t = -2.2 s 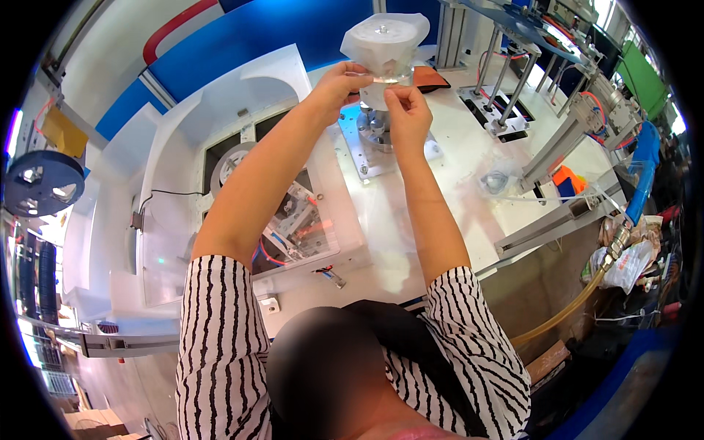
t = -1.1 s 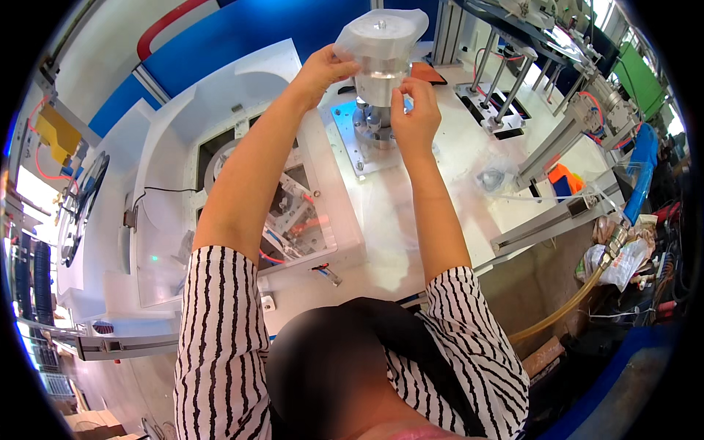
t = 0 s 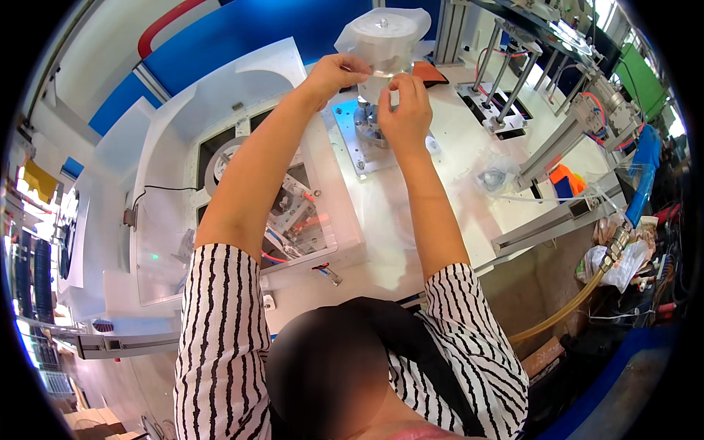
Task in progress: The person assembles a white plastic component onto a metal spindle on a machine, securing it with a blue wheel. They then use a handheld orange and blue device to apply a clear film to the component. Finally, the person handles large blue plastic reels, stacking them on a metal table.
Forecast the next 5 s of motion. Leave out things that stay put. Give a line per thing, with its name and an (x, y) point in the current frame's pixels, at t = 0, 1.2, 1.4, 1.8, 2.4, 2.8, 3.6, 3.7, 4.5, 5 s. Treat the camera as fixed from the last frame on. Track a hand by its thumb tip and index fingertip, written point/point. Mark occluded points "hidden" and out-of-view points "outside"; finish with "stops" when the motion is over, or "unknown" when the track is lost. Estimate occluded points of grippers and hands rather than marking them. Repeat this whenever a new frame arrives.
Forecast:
orange and blue tape dispenser: (567, 183) (567, 183) (567, 183) (567, 183) (567, 183) (567, 183) (567, 183) (567, 183) (577, 204) (478, 383)
left hand: (366, 77)/(367, 71) (366, 82)/(363, 76) (366, 76)/(355, 66) (366, 76)/(349, 62) (366, 65)/(366, 63) (371, 86)/(372, 82) (361, 382)/(394, 365) (360, 389)/(395, 372) (485, 417)/(495, 385) (472, 388)/(470, 389)
right hand: (385, 92)/(393, 88) (373, 93)/(372, 94) (372, 89)/(370, 92) (370, 88)/(375, 98) (383, 83)/(376, 69) (418, 76)/(423, 66) (418, 237)/(426, 218) (386, 317)/(398, 297) (589, 225)/(586, 214) (493, 404)/(484, 383)

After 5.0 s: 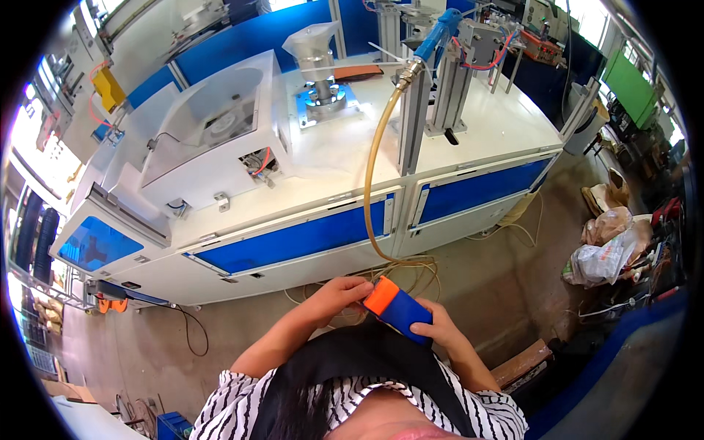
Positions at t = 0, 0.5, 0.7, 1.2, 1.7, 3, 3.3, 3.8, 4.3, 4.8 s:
orange and blue tape dispenser: (398, 309) (372, 323) (373, 320) (405, 308) (492, 173) (463, 100) stops
left hand: (370, 284)/(376, 297) (322, 297)/(340, 309) (329, 298)/(344, 309) (358, 284)/(353, 286) (432, 241)/(426, 232) (226, 100)/(232, 89) (267, 79)/(274, 66) (262, 89)/(271, 76) (260, 94)/(270, 79) (262, 101)/(274, 83)
right hand: (410, 327)/(404, 308) (385, 339)/(376, 321) (386, 336)/(378, 320) (414, 334)/(422, 303) (483, 184)/(501, 178) (355, 56)/(353, 58) (355, 10)/(359, 14) (343, 21)/(345, 26) (339, 36)/(339, 37) (338, 42)/(336, 47)

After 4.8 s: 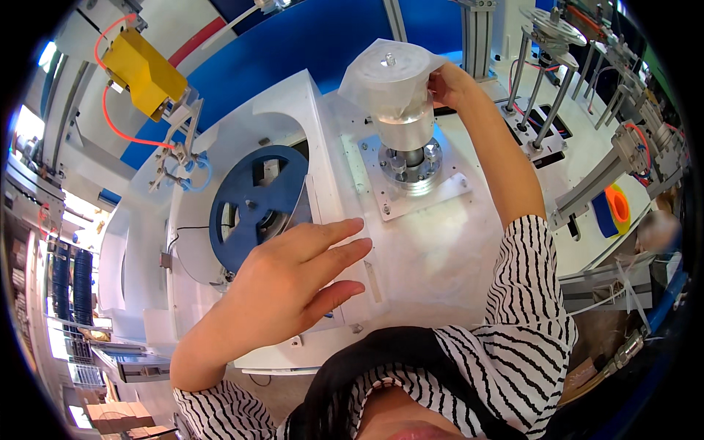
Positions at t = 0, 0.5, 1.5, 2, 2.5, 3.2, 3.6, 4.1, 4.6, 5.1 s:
translucent white plastic sheet: (391, 76) (390, 76) (389, 74) (388, 76) (388, 76) (413, 72) (405, 74) (394, 77) stops
left hand: (349, 288)/(367, 246) (358, 296)/(365, 255) (352, 298)/(368, 259) (351, 304)/(368, 266) (350, 308)/(367, 270) (401, 104)/(406, 55) (400, 124)/(405, 89) (402, 158)/(393, 109) (412, 151)/(390, 117) (400, 143)/(393, 113)
right hand: (417, 59)/(412, 66) (411, 59)/(404, 69) (411, 59)/(400, 64) (415, 69)/(403, 70) (423, 73)/(415, 69) (428, 82)/(426, 74) (431, 89)/(432, 80) (419, 96)/(421, 77) (423, 87)/(420, 76) (414, 112)/(415, 106)

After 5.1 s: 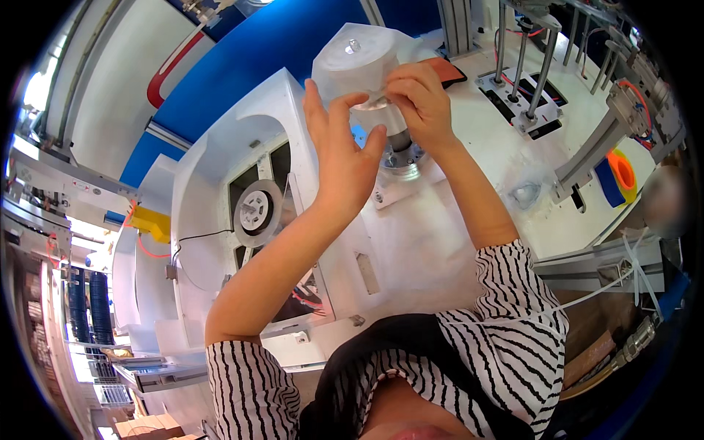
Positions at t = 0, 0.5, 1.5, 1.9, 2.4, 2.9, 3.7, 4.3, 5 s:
translucent white plastic sheet: (359, 60) (360, 60) (360, 54) (360, 53) (370, 55) (375, 56) (357, 49) (359, 49) (360, 61)
left hand: (378, 129)/(366, 99) (363, 118)/(367, 97) (371, 114)/(380, 110) (374, 109)/(379, 106) (369, 118)/(376, 112) (405, 93)/(412, 56) (413, 112)/(410, 60) (415, 103)/(419, 52) (318, 19)/(345, 20)
right hand: (390, 95)/(390, 89) (408, 110)/(405, 103) (413, 91)/(408, 87) (410, 92)/(405, 88) (402, 131)/(407, 127) (406, 149)/(400, 135) (408, 63)/(414, 45) (430, 55)/(447, 42) (412, 24)/(402, 5)

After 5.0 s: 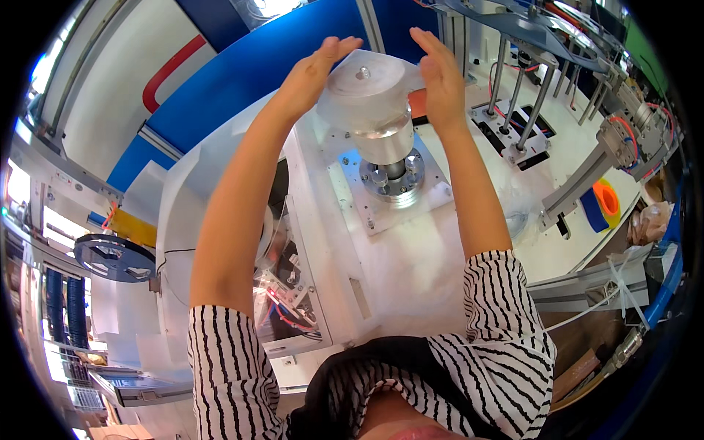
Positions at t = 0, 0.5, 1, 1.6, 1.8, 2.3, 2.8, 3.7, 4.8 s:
orange and blue tape dispenser: (601, 206) (601, 206) (601, 206) (601, 206) (601, 206) (601, 206) (601, 206) (615, 236) (227, 411)
left hand: (335, 41)/(356, 44) (334, 38)/(362, 52) (358, 66)/(357, 50) (358, 66)/(363, 53) (350, 69)/(349, 56) (258, 207)/(260, 161) outside/(381, 421) outside/(393, 430) outside
right hand: (424, 57)/(414, 36) (421, 47)/(409, 50) (375, 62)/(373, 50) (367, 61)/(368, 49) (374, 61)/(375, 49) (468, 173)/(479, 151) (411, 404)/(419, 403) (607, 243)/(604, 237) (221, 417)/(228, 412)

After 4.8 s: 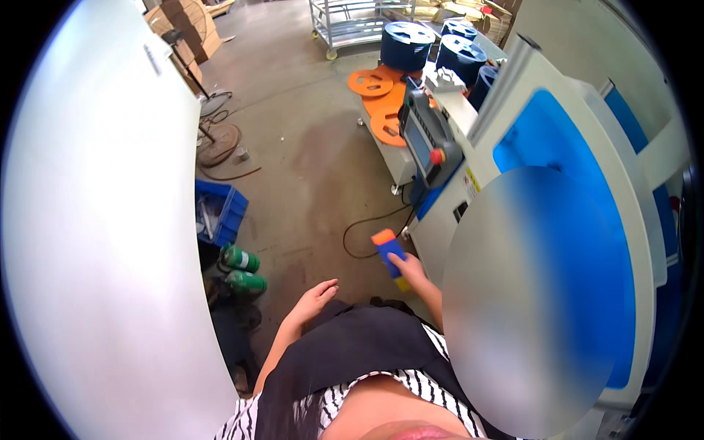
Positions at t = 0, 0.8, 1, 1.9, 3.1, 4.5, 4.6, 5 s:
orange and blue tape dispenser: (392, 256) (267, 107) (251, 100) (167, 128) hidden hidden hidden hidden
left hand: (334, 290)/(337, 283) (268, 103)/(269, 106) (254, 92)/(255, 96) (169, 123)/(172, 130) (234, 82)/(234, 83) (382, 29)/(384, 31) (385, 32)/(389, 33) (400, 35)/(405, 37)
right hand: (391, 258)/(393, 261) (293, 104)/(295, 104) (288, 88)/(290, 90) (239, 71)/(240, 72) (279, 59)/(284, 68) (399, 61)/(405, 66) (400, 68)/(406, 71) (398, 72)/(399, 78)

